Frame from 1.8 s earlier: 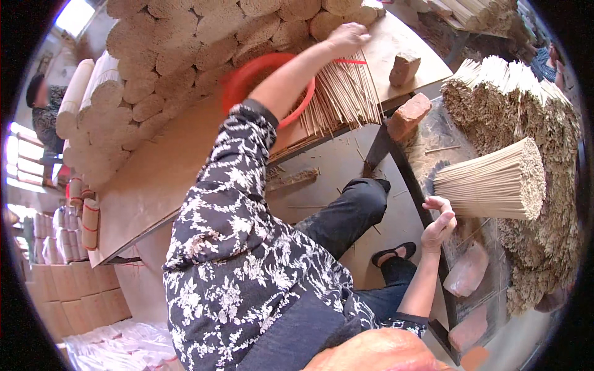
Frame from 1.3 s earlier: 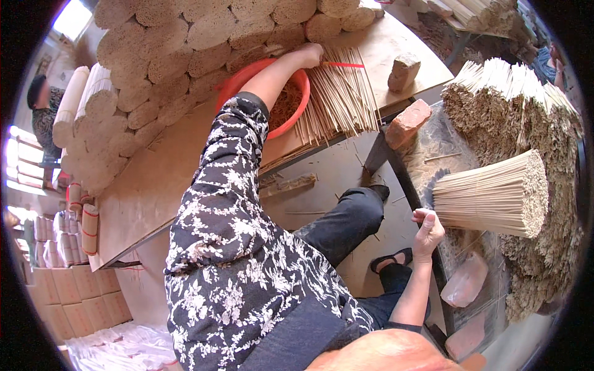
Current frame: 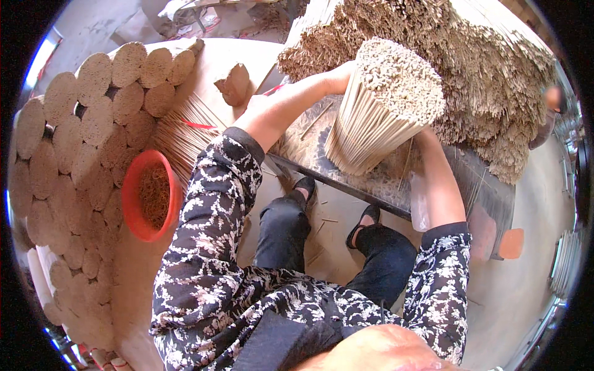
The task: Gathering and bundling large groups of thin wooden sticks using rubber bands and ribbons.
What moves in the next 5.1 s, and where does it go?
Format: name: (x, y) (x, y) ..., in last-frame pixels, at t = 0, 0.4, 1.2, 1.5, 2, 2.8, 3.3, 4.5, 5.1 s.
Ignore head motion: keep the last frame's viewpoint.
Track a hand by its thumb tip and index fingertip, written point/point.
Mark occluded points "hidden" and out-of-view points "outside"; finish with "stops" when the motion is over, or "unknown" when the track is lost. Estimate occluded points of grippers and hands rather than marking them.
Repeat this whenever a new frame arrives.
red ribbon with yellow mark: (273, 90) (323, 84) (352, 118) (374, 114) (375, 114) (372, 108) (371, 104) (259, 87) (175, 194)
left hand: (377, 87)/(384, 75) (310, 87)/(306, 89) (347, 124)/(341, 130) (368, 115)/(363, 126) (376, 111)/(375, 119) (366, 110)/(361, 111) (362, 102)/(358, 101) (184, 72)/(192, 69) (152, 175)/(148, 180)
right hand: (401, 93)/(401, 89) (416, 111)/(419, 114) (401, 131)/(401, 136) (381, 134)/(387, 140) (368, 139)/(370, 134) (395, 122)/(396, 119) (400, 110)/(401, 112) (372, 159)/(366, 151) (372, 165)/(365, 162)

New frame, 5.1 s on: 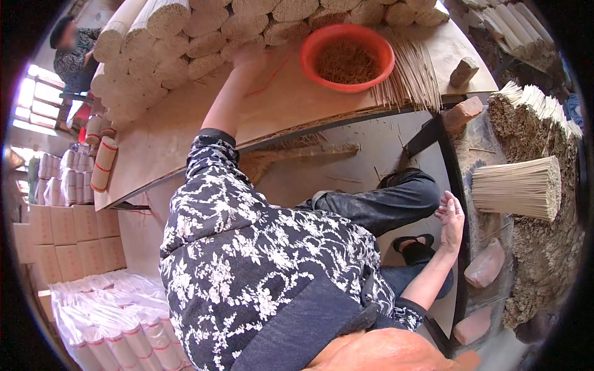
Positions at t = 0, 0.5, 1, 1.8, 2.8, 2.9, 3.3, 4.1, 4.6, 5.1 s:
red ribbon with yellow mark: (267, 79) (237, 78) stops
yellow rubber band: hidden hidden hidden (353, 45) (457, 148) (463, 149) (459, 190) (517, 174) (547, 150) (551, 146)
left hand: (267, 50)/(258, 51) (346, 59)/(345, 55) (353, 65)/(349, 59) (349, 43)/(347, 44) (451, 142)/(447, 142) (459, 148)/(456, 146) (446, 196)/(441, 192) (528, 106)/(520, 97) (541, 121)/(528, 132) (538, 112)/(527, 122)
right hand: (450, 200)/(446, 192) (449, 202)/(447, 194) (448, 200)/(446, 193) (449, 198)/(446, 190) (453, 158)/(463, 141) (457, 157)/(457, 154) (482, 183)/(481, 184) (547, 207)/(546, 208) (555, 192)/(547, 182) (557, 180)/(547, 176)

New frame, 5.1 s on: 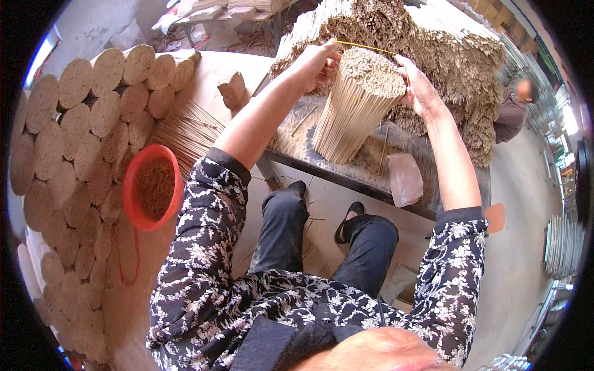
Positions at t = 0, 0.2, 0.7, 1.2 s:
yellow rubber band: (368, 47) (369, 49) (371, 48) (361, 92)
left hand: (333, 44)/(339, 60) (340, 47)/(346, 55) (343, 45)/(355, 54) (327, 42)/(350, 50)
right hand: (399, 57)/(391, 67) (400, 56)/(386, 65) (397, 57)/(379, 67) (422, 68)/(401, 79)

